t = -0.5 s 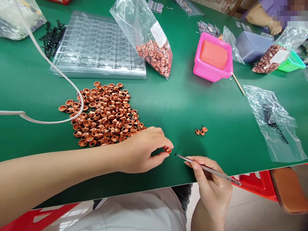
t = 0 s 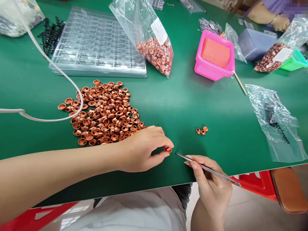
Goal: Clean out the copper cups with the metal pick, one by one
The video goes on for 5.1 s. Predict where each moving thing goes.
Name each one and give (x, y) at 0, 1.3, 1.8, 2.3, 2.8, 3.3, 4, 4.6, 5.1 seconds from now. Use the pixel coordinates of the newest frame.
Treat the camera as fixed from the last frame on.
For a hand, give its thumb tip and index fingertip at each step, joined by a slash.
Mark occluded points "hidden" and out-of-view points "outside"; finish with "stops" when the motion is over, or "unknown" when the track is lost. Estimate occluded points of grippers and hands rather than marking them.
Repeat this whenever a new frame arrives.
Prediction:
metal pick: (209, 169) (213, 178) (206, 180) (204, 182) (200, 187) stops
right hand: (193, 165)/(193, 159) (194, 170)/(196, 167) (188, 169)/(190, 164) (185, 170)/(188, 165) (183, 172)/(185, 167) (184, 172)/(187, 167) (186, 171)/(188, 167) (185, 170)/(188, 166) (185, 172)/(186, 168)

